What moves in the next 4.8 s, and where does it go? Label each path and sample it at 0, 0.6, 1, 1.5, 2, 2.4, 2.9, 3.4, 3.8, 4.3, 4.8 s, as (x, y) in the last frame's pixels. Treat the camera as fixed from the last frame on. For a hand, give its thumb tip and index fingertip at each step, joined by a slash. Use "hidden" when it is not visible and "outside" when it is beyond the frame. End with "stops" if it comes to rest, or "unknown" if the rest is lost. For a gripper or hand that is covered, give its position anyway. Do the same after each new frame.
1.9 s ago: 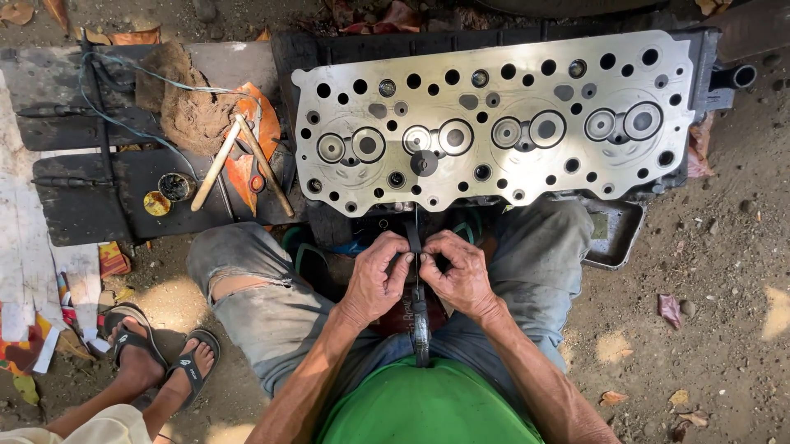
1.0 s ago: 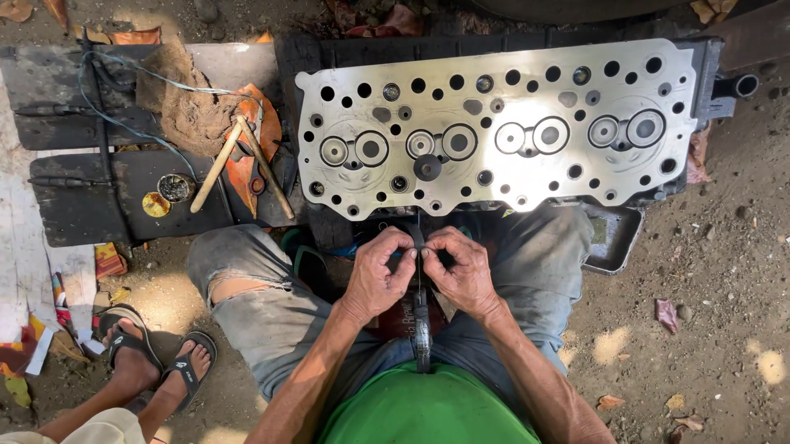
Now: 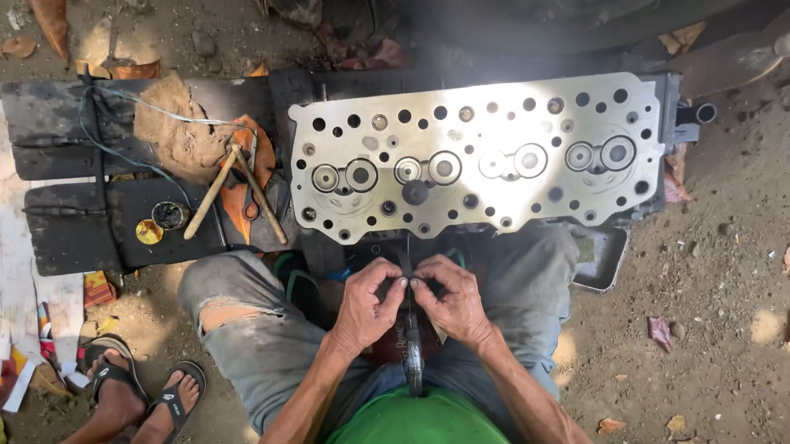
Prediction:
left hand: (404, 277)/(403, 282) (404, 280)/(401, 283) (404, 285)/(403, 285) (401, 263)/(402, 268) (404, 278)/(405, 281) (404, 276)/(404, 282) (406, 279)/(405, 284) (405, 265)/(405, 268) (405, 282)/(403, 284) (403, 279)/(403, 281) (401, 259)/(403, 264)
right hand: (414, 279)/(414, 280) (413, 279)/(416, 285) (414, 282)/(417, 288) (413, 264)/(416, 268) (415, 279)/(417, 282) (415, 280)/(417, 280) (416, 279)/(418, 282) (416, 264)/(419, 268) (414, 282)/(416, 286) (415, 280)/(417, 280) (413, 259)/(416, 264)

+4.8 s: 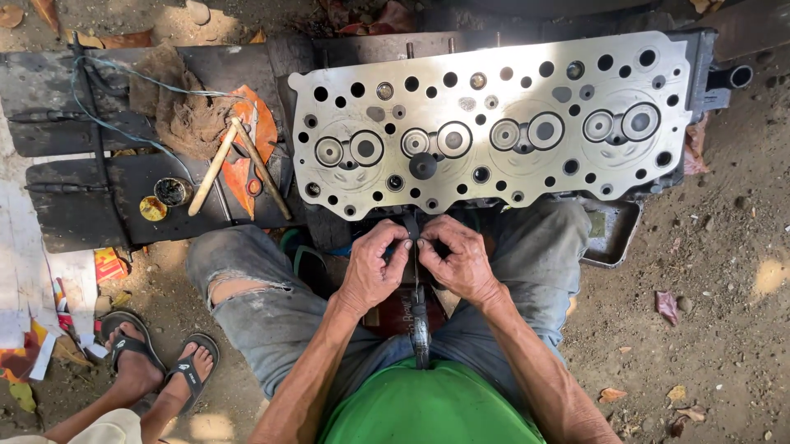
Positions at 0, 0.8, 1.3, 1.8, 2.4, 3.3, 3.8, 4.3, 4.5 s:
black rubber strip: (412, 231) (412, 250) (412, 245) (416, 243) (417, 249) (416, 238) stops
left hand: (407, 237)/(409, 242) (407, 261)/(407, 263) (407, 254)/(408, 259) (411, 250)/(411, 255) (412, 257)/(412, 260) (411, 246)/(417, 248) (415, 249)/(419, 247) (413, 254)/(416, 251) (413, 246)/(416, 248)
right hand: (419, 237)/(422, 242) (419, 259)/(420, 262) (418, 252)/(420, 257) (421, 251)/(424, 254) (423, 258)/(426, 258) (422, 244)/(423, 249) (425, 251)/(427, 256) (423, 251)/(426, 255) (423, 245)/(426, 247)

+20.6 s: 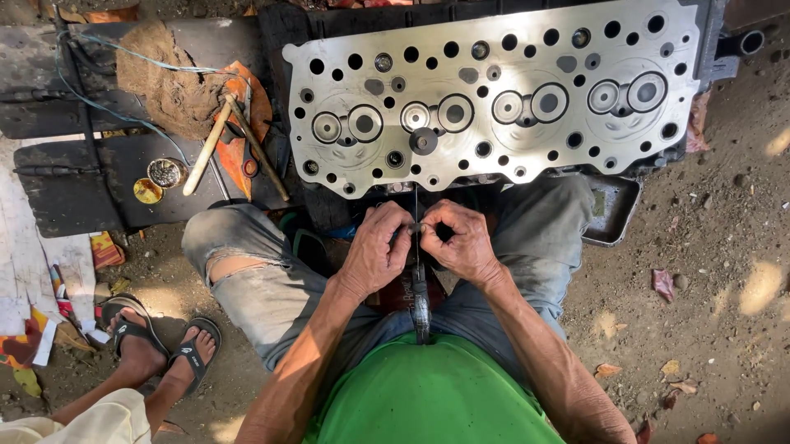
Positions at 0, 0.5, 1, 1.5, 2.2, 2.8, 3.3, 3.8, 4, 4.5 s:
knife with black handle: (418, 279) (418, 279) (418, 279) (418, 279) (430, 296) (387, 303) (82, 217) (54, 138) (80, 154) (80, 154)
black rubber strip: (415, 227) (414, 229) (412, 224) (409, 238) (390, 229) (423, 295) (407, 293) hidden hidden hidden
left hand: (409, 223)/(415, 227) (413, 234)/(412, 236) (412, 225)/(411, 234) (407, 241)/(404, 253) (403, 251)/(401, 251) (401, 288)/(394, 301) (96, 202)/(117, 217) (54, 115)/(44, 121) (150, 100)/(154, 97) (207, 67)/(202, 79)
right hand: (424, 223)/(427, 231) (425, 230)/(426, 238) (422, 223)/(422, 229) (421, 238)/(423, 243) (444, 292)/(445, 291) (423, 313)/(421, 312) (441, 281)/(440, 277) (467, 242)/(466, 246) (446, 245)/(440, 239) (416, 184)/(429, 160)

